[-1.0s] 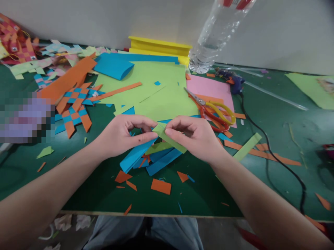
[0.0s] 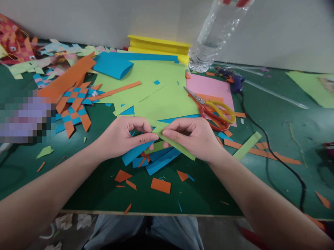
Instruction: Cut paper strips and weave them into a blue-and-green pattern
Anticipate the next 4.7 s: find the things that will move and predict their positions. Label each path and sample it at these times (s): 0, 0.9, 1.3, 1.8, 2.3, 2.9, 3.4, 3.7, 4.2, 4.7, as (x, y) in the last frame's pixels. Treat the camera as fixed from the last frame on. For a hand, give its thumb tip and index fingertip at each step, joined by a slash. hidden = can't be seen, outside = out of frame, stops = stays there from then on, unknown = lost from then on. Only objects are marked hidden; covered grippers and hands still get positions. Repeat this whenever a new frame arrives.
blue-and-green interlocked paper strips: (160, 133) (156, 134) (156, 126) (154, 121) (146, 113) (145, 112) (144, 111) (144, 111) (145, 111) (147, 108)
folded green paper strip: (157, 147) (157, 147) (157, 147) (157, 147) (157, 147) (163, 140) (177, 105) (183, 104) (184, 97) (184, 97)
folded blue paper strip: (159, 154) (159, 154) (159, 154) (159, 154) (159, 154) (159, 154) (159, 154) (159, 154) (159, 154) (166, 144)
left hand: (159, 137)/(149, 143) (156, 128)/(148, 135) (154, 123)/(150, 127) (150, 120)/(146, 123) (138, 106)/(137, 108) (136, 104)/(136, 105) (136, 101)/(134, 103) (135, 102)/(134, 103) (137, 103)/(135, 105) (142, 108)/(139, 109)
right hand: (158, 137)/(161, 137) (157, 139)/(160, 140) (163, 128)/(167, 130) (169, 120)/(173, 123) (167, 130)/(171, 127) (168, 137)/(169, 135) (188, 106)/(192, 102) (183, 111)/(183, 113) (176, 143)/(171, 139) (179, 138)/(171, 136)

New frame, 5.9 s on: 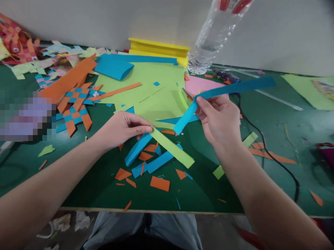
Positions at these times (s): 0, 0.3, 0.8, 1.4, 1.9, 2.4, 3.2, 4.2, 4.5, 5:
blue-and-green interlocked paper strips: (158, 135) (159, 141) (159, 142) (157, 138) (157, 137) (156, 138) (156, 139) (157, 136) stops
folded blue paper strip: (201, 98) (192, 102) (186, 107) (186, 110) (187, 109) (182, 114) (186, 113) (173, 122) (162, 145) (162, 145)
left hand: (153, 130)/(154, 130) (154, 135)/(155, 136) (153, 135)/(153, 137) (150, 132)/(150, 132) (152, 130)/(150, 131) (151, 130)/(149, 131) (149, 131)/(148, 131) (152, 131)/(149, 134) stops
right hand: (195, 98)/(198, 98) (187, 103)/(192, 102) (181, 107)/(188, 105) (183, 107)/(190, 105) (185, 107)/(190, 103) (185, 108)/(190, 103) (185, 105)/(192, 102) (178, 115)/(182, 112) (170, 126)/(169, 124) (170, 127)/(168, 124)

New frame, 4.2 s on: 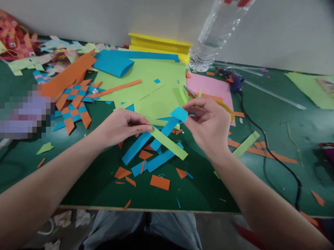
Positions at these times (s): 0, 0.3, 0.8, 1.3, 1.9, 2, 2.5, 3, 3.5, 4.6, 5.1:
blue-and-green interlocked paper strips: (157, 134) (156, 134) (156, 134) (152, 123) (149, 110) (151, 111) (152, 116) (154, 119) (156, 124) (140, 111) (139, 98)
folded blue paper strip: (174, 120) (163, 143) (163, 144) (165, 141) (159, 126) (161, 128) (160, 134) (164, 136) (164, 140) (147, 123) (135, 122)
left hand: (152, 129)/(149, 133) (154, 130)/(151, 134) (153, 130)/(151, 134) (151, 119)/(148, 124) (144, 107)/(144, 110) (146, 109)/(146, 111) (148, 111)/(147, 117) (152, 114)/(150, 121) (155, 118)/(152, 125) (141, 100)/(138, 102) (135, 98)/(131, 102)
right hand: (179, 113)/(183, 110) (171, 124)/(170, 122) (171, 125)/(169, 122) (171, 123)/(164, 107) (161, 121)/(159, 119) (161, 121)/(157, 123) (154, 130)/(159, 131) (166, 117)/(161, 118) (166, 120)/(168, 127) (151, 139)/(153, 144) (161, 141)/(161, 132)

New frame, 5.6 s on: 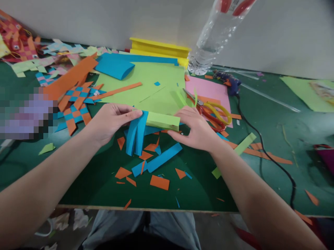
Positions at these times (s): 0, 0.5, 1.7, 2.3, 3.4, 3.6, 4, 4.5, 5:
blue-and-green interlocked paper strips: (148, 118) (143, 105) (148, 114) (149, 115) (149, 116) (150, 117) (153, 122) (157, 125) (153, 114)
folded blue paper strip: (140, 133) (137, 126) (140, 135) (139, 135) (139, 137) (139, 138) (142, 142) (151, 145) (149, 137)
folded blue paper strip: (164, 158) (164, 154) (194, 108) (193, 123) (183, 133) (182, 134) (169, 140) (167, 148) (186, 134)
left hand: (145, 113)/(139, 117) (141, 103)/(136, 107) (146, 111)/(139, 118) (147, 112)/(139, 119) (146, 113)/(138, 120) (147, 114)/(138, 120) (153, 120)/(143, 124) (159, 120)/(150, 128) (151, 111)/(146, 120)
right hand: (167, 132)/(168, 126) (170, 150)/(170, 145) (201, 97)/(196, 89) (198, 105)/(188, 97) (195, 112)/(185, 104) (192, 113)/(183, 105) (188, 117)/(171, 109) (171, 125)/(171, 101) (172, 119)/(166, 122)

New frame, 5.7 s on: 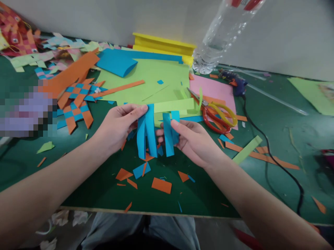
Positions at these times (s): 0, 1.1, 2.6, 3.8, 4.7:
blue-and-green interlocked paper strips: (153, 110) (155, 114) (151, 130) (152, 136) (151, 135)
folded blue paper strip: (151, 131) (154, 132) (152, 142) (149, 149) (148, 148)
folded blue paper strip: (170, 133) (168, 137) (162, 146) (157, 150) (156, 150)
left hand: (150, 107)/(146, 114) (153, 110)/(148, 117) (159, 120)/(149, 128) (161, 128)/(160, 132) (160, 129)/(158, 130)
right hand: (170, 119)/(163, 126) (163, 125)/(162, 129) (173, 118)/(169, 117) (164, 130)/(166, 130) (165, 129)/(163, 127)

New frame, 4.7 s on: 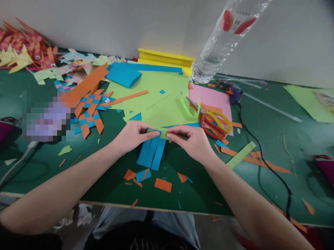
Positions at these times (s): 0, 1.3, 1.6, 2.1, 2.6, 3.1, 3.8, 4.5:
blue-and-green interlocked paper strips: (154, 140) (154, 144) (154, 144) (154, 144) (155, 144) (159, 147) (170, 149) (166, 154)
folded blue paper strip: (151, 152) (153, 157) (153, 158) (153, 158) (154, 157) (159, 159) (173, 160) (170, 165)
folded blue paper strip: (159, 153) (160, 158) (160, 159) (159, 159) (161, 160) (166, 161) (180, 160) (177, 165)
left hand: (162, 136)/(160, 136) (162, 137)/(161, 135) (162, 136)/(161, 135) (163, 138)/(162, 135) (163, 138)/(162, 131) (163, 140)/(160, 138) (155, 133)/(156, 125) (154, 137)/(157, 132)
right hand: (166, 136)/(164, 133) (165, 138)/(163, 137) (165, 138)/(163, 137) (163, 138)/(164, 142) (163, 140)/(165, 139) (166, 142)/(166, 143) (178, 142)/(178, 141) (172, 147)/(171, 146)

